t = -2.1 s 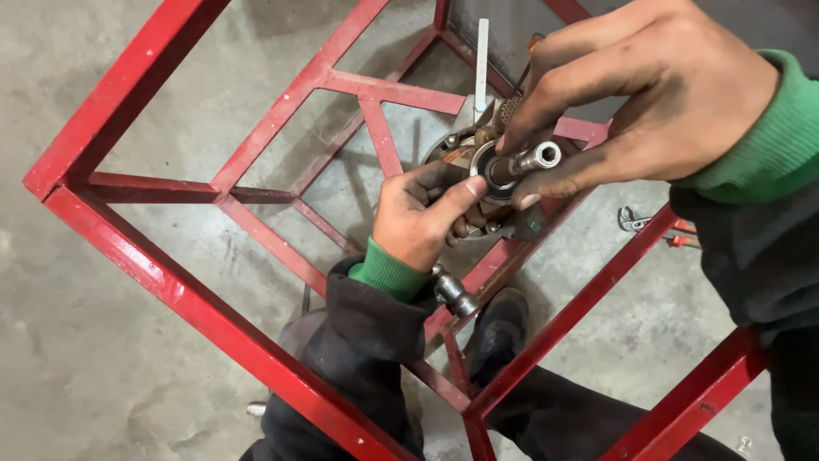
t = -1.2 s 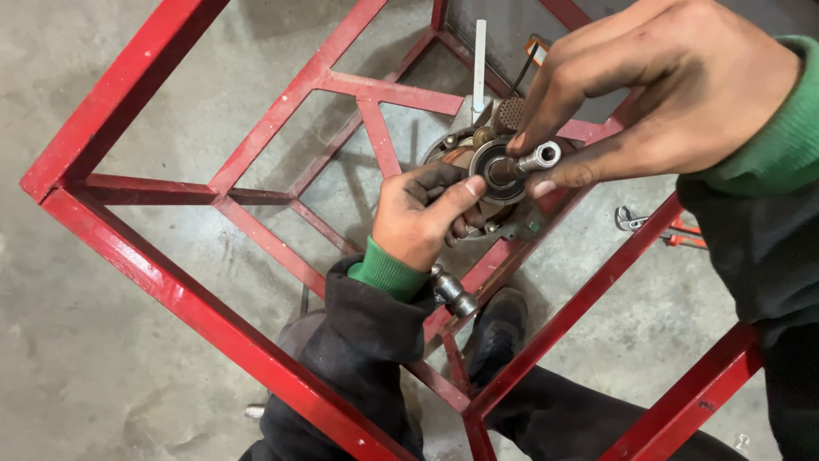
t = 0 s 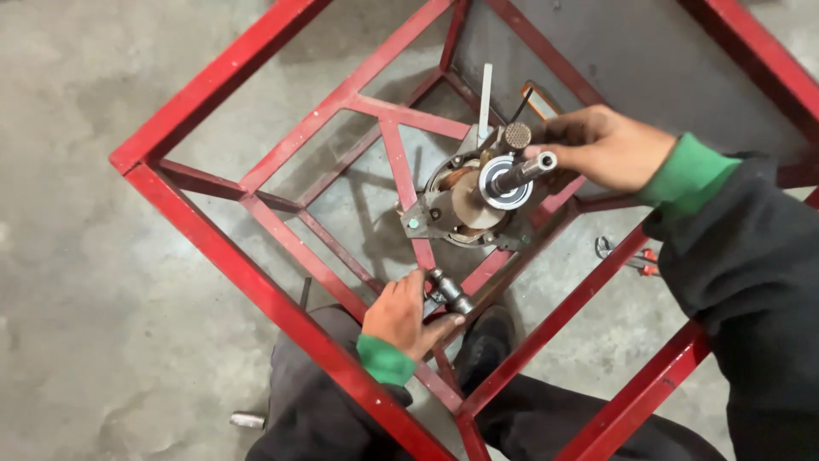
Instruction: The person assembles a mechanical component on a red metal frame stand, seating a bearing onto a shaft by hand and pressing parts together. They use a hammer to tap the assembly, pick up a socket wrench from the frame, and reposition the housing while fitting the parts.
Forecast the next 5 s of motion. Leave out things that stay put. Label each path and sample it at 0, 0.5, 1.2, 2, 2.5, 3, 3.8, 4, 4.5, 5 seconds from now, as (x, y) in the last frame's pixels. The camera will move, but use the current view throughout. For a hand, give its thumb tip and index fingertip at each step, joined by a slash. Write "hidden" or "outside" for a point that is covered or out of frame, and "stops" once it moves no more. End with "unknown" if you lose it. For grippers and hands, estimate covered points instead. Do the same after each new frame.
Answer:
steel motor shaft: (526, 170) (526, 170) (526, 170) (526, 170) (526, 170) (531, 154) (530, 155) (535, 160) (535, 153) (518, 133)
left hand: (462, 320)/(426, 279) (450, 312)/(407, 267) (416, 264)/(394, 262) (388, 252)/(385, 252) (459, 194)/(426, 152) (544, 152)/(486, 156) (534, 175)/(525, 153) (535, 180)/(548, 156) (534, 168)/(557, 162) (537, 164)/(522, 140)
right hand: (531, 154)/(516, 148) (520, 223)/(512, 227) (652, 269)/(582, 211) (647, 181)/(593, 174) (667, 299)/(658, 282) (724, 345)/(741, 348) (686, 349)/(699, 347) (692, 351)/(701, 349) (679, 346)/(693, 338) (682, 350)/(698, 347)

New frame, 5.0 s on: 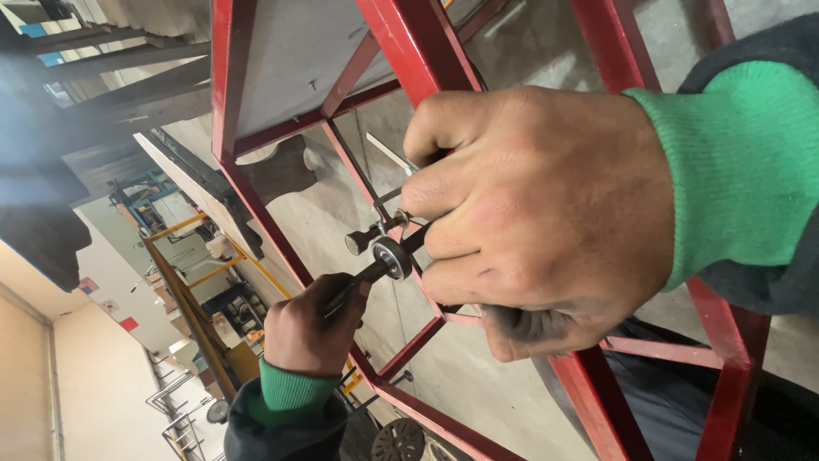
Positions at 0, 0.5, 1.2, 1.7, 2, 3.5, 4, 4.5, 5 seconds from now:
small metal ball-peen hammer: (559, 416) (559, 416) (559, 416) (559, 416) (559, 416) (536, 382) (546, 396) (550, 398) (529, 374)
round steel ball bearing: (392, 257) (392, 257) (392, 257) (392, 257) (392, 257) (503, 344) (489, 346) (398, 424) (397, 418)
steel motor shaft: (366, 275) (373, 277) (381, 292) (438, 360) stops
left hand: (366, 287)/(355, 287) (374, 295)/(360, 276) (363, 311)/(374, 291) outside outside (534, 406)/(539, 398) (535, 415)/(551, 393) (544, 422)/(565, 404) (515, 393)/(535, 378)
right hand: (486, 307)/(506, 274) (487, 306)/(504, 264) (495, 293)/(515, 268) (615, 327)/(568, 290) (361, 391)/(324, 370) (478, 335)/(489, 335) (464, 341)/(498, 347) (390, 401)/(370, 389) (413, 406)/(393, 399)

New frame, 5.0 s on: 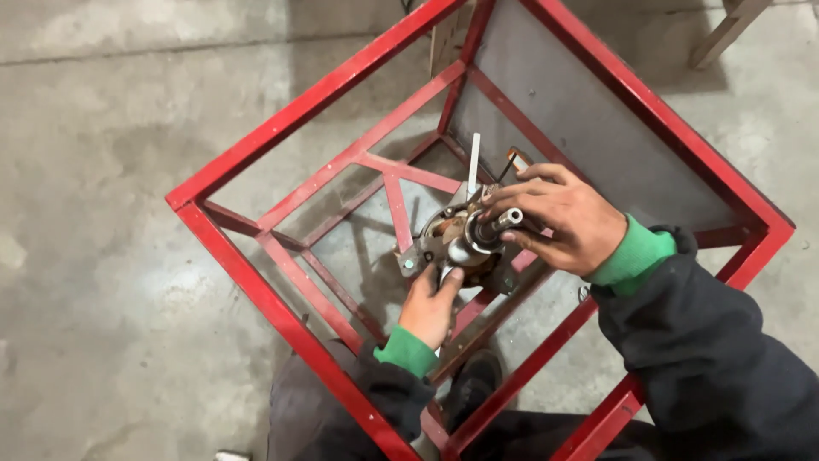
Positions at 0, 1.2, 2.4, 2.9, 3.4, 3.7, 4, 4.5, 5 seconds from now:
small metal ball-peen hammer: (452, 261) (445, 255) (449, 256) (443, 253) (442, 251) (446, 261) (442, 327) (440, 340) (449, 347)
left hand: (456, 269)/(447, 265) (447, 259)/(424, 246) (456, 262)/(435, 253) (454, 269)/(439, 259) (451, 271)/(434, 260) (448, 269)/(421, 257) (441, 338)/(422, 313) (439, 355)/(420, 310) (494, 264)/(466, 206)
right hand: (507, 242)/(491, 215) (504, 248)/(499, 215) (516, 235)/(504, 195) (514, 235)/(518, 198) (505, 230)/(494, 178) (510, 229)/(515, 196) (537, 235)/(505, 178) (535, 239)/(491, 189) (519, 235)/(514, 184)

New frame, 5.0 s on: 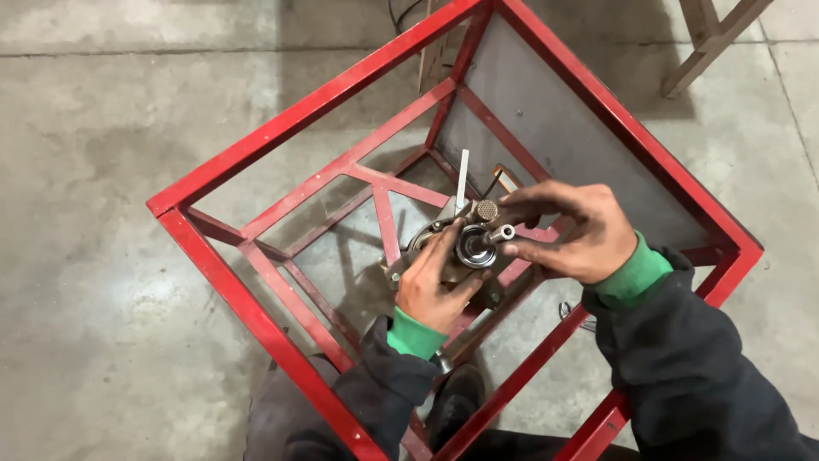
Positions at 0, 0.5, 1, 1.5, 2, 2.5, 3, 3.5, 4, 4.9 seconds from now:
round steel ball bearing: (476, 246) (479, 245) (480, 245) (471, 243) (484, 241) (495, 241) (491, 239) (487, 238) (479, 247) (476, 245)
steel motor shaft: (495, 237) (495, 237) (495, 237) (495, 237) (495, 237) (512, 231) (529, 237) (502, 228) stops
left hand: (484, 278)/(457, 220) (487, 275)/(458, 219) (486, 279)/(462, 218) (449, 271)/(449, 218) (467, 321)/(535, 300) (512, 222)/(503, 209) (513, 244)/(567, 201) (481, 209)/(468, 194) (478, 222)/(472, 233) (476, 225)/(455, 243)
right hand: (510, 249)/(506, 199) (583, 213)/(520, 167) (503, 250)/(516, 210) (523, 205)/(502, 175) (511, 244)/(499, 223) (511, 239)/(503, 240) (509, 242)/(499, 242) (507, 231)/(493, 236) (499, 226)/(478, 248) (497, 238)/(489, 246)

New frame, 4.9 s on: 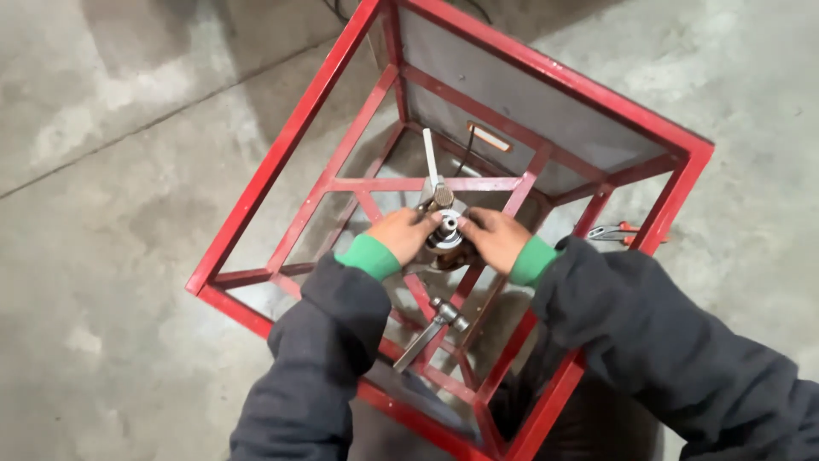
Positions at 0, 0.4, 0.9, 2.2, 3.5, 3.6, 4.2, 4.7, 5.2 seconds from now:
small metal ball-peen hammer: (435, 328) (435, 328) (435, 328) (435, 328) (515, 263) (513, 246) (484, 236) stops
round steel ball bearing: (445, 232) (442, 233) (444, 230) (449, 219) stops
left hand: (437, 218)/(429, 233) (433, 220)/(430, 223) (437, 215)/(435, 233) (416, 194)/(417, 214) (441, 200)/(440, 208) (437, 202)/(437, 204) (428, 203)/(439, 221) stops
right hand: (459, 221)/(460, 225) (456, 225)/(452, 237) (462, 215)/(450, 221) (517, 226)/(510, 230) (518, 257)/(517, 245) (505, 244)/(511, 228) (478, 236)/(473, 215) (474, 237)/(472, 211) (477, 239)/(478, 215)

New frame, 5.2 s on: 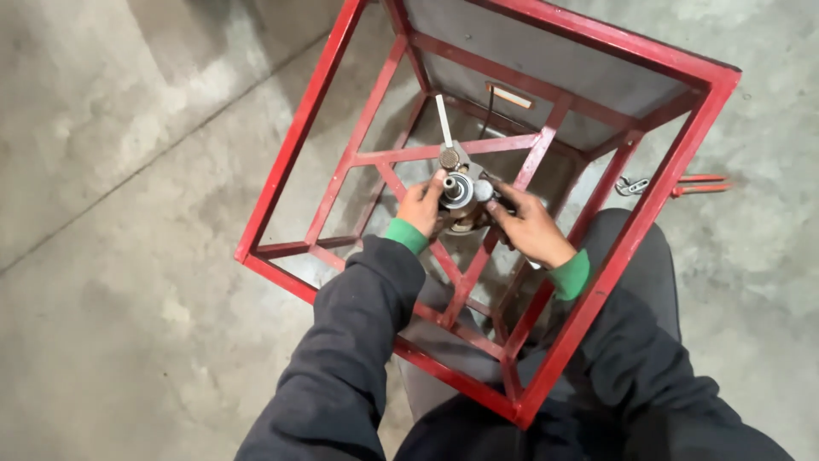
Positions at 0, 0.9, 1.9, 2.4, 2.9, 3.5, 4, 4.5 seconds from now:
small metal ball-peen hammer: (494, 201) (512, 195) (532, 192) (577, 186) (585, 188) (582, 187) (579, 182) (679, 137)
steel motor shaft: (450, 186) (450, 186) (450, 186) (427, 191) (456, 213) (456, 213) (469, 198) (440, 179)
left hand: (442, 175)/(455, 189) (419, 201)/(428, 193) (438, 203)/(426, 151) (435, 184)/(405, 184) (374, 186)/(405, 158) (438, 166)/(389, 184) (438, 206)/(467, 204) (408, 150)/(395, 180)
right hand: (490, 207)/(492, 183) (505, 196)/(505, 176) (522, 188)/(524, 168) (557, 178)/(554, 168) (563, 178)/(562, 169) (560, 181)/(568, 160) (557, 176)/(561, 155) (651, 135)/(649, 97)

